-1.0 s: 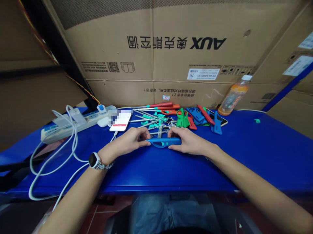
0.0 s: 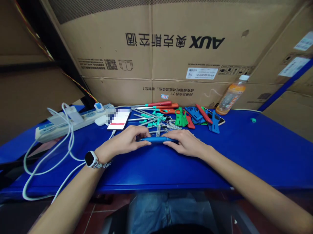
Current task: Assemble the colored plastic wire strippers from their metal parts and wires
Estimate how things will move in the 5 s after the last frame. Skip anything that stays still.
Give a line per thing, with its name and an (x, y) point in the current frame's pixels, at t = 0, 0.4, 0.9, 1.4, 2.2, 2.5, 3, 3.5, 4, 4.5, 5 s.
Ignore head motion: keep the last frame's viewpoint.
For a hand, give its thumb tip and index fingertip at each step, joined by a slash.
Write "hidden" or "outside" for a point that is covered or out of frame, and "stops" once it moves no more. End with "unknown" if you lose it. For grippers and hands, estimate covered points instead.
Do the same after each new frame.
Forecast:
left hand: (152, 143)/(149, 142) (152, 142)/(148, 142) (154, 141)/(152, 141) (150, 139)/(151, 138) (153, 142)/(154, 142) (149, 149)/(148, 143) (146, 147)/(146, 144) stops
right hand: (164, 143)/(159, 139) (162, 145)/(166, 143) (163, 143)/(163, 138) (164, 144)/(167, 143) (162, 150)/(163, 141) stops

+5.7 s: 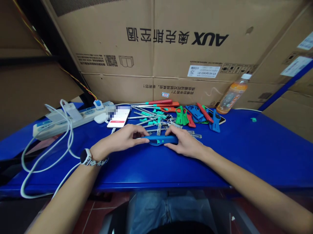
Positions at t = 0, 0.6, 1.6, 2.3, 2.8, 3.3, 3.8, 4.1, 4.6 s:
blue plastic tool with long metal tube: (160, 140) (159, 137) (159, 127) (157, 127) (160, 132) (159, 145) (160, 142) stops
left hand: (150, 142)/(149, 140) (151, 142)/(149, 138) (148, 121)/(139, 131) (149, 116)/(151, 119) (155, 132)/(146, 135) (158, 152)/(160, 143) (152, 147)/(153, 138) (147, 145)/(150, 138) (144, 144)/(144, 140)
right hand: (166, 144)/(166, 137) (166, 141)/(162, 138) (166, 134)/(163, 132) (162, 137)/(161, 124) (163, 139)/(163, 138) (162, 152)/(162, 144) (164, 146)/(163, 140) stops

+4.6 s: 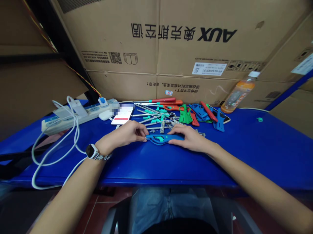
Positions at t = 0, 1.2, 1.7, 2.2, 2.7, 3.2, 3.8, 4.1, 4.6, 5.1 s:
blue plastic tool with long metal tube: (162, 139) (161, 137) (161, 137) (161, 137) (162, 138) (162, 138) (162, 139) (163, 139) (163, 140) (162, 132)
left hand: (148, 141)/(147, 138) (148, 138)/(150, 141) (148, 138)/(149, 140) (148, 139)/(146, 141) (149, 140)/(147, 141) (148, 141)/(144, 142) (149, 142)/(146, 140) (150, 139)/(148, 140) (150, 139)/(148, 139) (150, 128)/(151, 123)

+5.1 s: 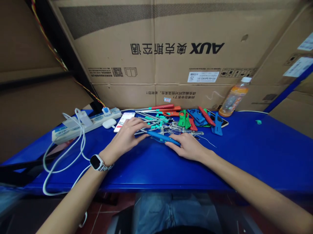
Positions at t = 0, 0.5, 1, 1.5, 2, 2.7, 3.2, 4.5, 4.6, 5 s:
blue plastic tool with long metal tube: (161, 138) (164, 132) (150, 122) (150, 126) (149, 130) (154, 130) (159, 134) (163, 137) (161, 140) (160, 145)
left hand: (150, 135)/(151, 130) (162, 115)/(162, 120) (152, 123)/(149, 126) (152, 127)/(153, 126) (152, 132)/(155, 131) (157, 132)/(159, 130) (160, 137)/(162, 116) (165, 140)/(166, 132) (163, 142)/(165, 137) (161, 149)/(162, 143)
right hand: (166, 143)/(170, 146) (166, 136)/(168, 144) (154, 126)/(155, 126) (164, 121)/(166, 122) (182, 115)/(180, 118) (171, 124)/(173, 127) (158, 132)/(162, 133) (165, 139)/(165, 138) (164, 142)/(164, 141) (168, 133)/(168, 138)

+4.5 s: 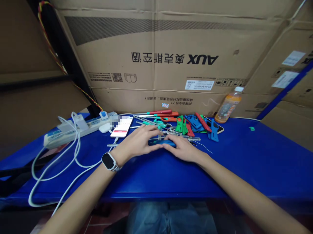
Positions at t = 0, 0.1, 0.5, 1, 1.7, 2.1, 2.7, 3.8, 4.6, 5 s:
blue plastic tool with long metal tube: (160, 142) (159, 146) (158, 151) stops
small purple-handled screwdriver: hidden hidden hidden (182, 134) (167, 133) (158, 124) (159, 123) (173, 122) (174, 124) (181, 121)
left hand: (163, 146)/(164, 137) (161, 148)/(162, 143) (159, 155)/(160, 149) (164, 139)/(165, 141) (160, 130)/(160, 132) (157, 133)/(156, 134) (157, 134)/(157, 135) (162, 138)/(164, 130) (163, 139)/(166, 136) (171, 154)/(165, 144)
right hand: (162, 145)/(163, 143) (161, 148)/(162, 147) (166, 139)/(165, 144) (182, 133)/(179, 133) (163, 124)/(166, 123) (155, 127)/(156, 123) (156, 125)/(157, 122) (170, 121)/(170, 120) (167, 126)/(171, 127) (177, 118)/(179, 121)

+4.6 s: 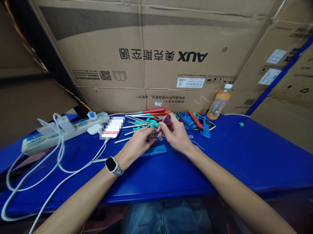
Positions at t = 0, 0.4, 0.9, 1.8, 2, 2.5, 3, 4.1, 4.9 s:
blue plastic tool with long metal tube: (152, 151) (152, 151) (149, 152) (150, 152) (145, 150) (149, 150) (149, 150) (152, 147) (151, 146)
small purple-handled screwdriver: (164, 123) (172, 119) (162, 127) (166, 124) (168, 123) (168, 123) (166, 124) (164, 126) (160, 127)
left hand: (155, 139)/(158, 135) (163, 154)/(157, 144) (149, 156)/(146, 148) (148, 156)/(152, 149) (142, 155)/(145, 147) (159, 145)/(158, 141) (155, 142)/(155, 143) (157, 149)/(157, 144) (157, 149)/(157, 144)
right hand: (158, 125)/(162, 126) (167, 117)/(170, 119) (157, 128)/(159, 130) (162, 123)/(164, 126) (163, 121)/(167, 124) (165, 120)/(167, 122) (164, 122)/(165, 124) (159, 126)/(163, 129) (155, 129)/(159, 131)

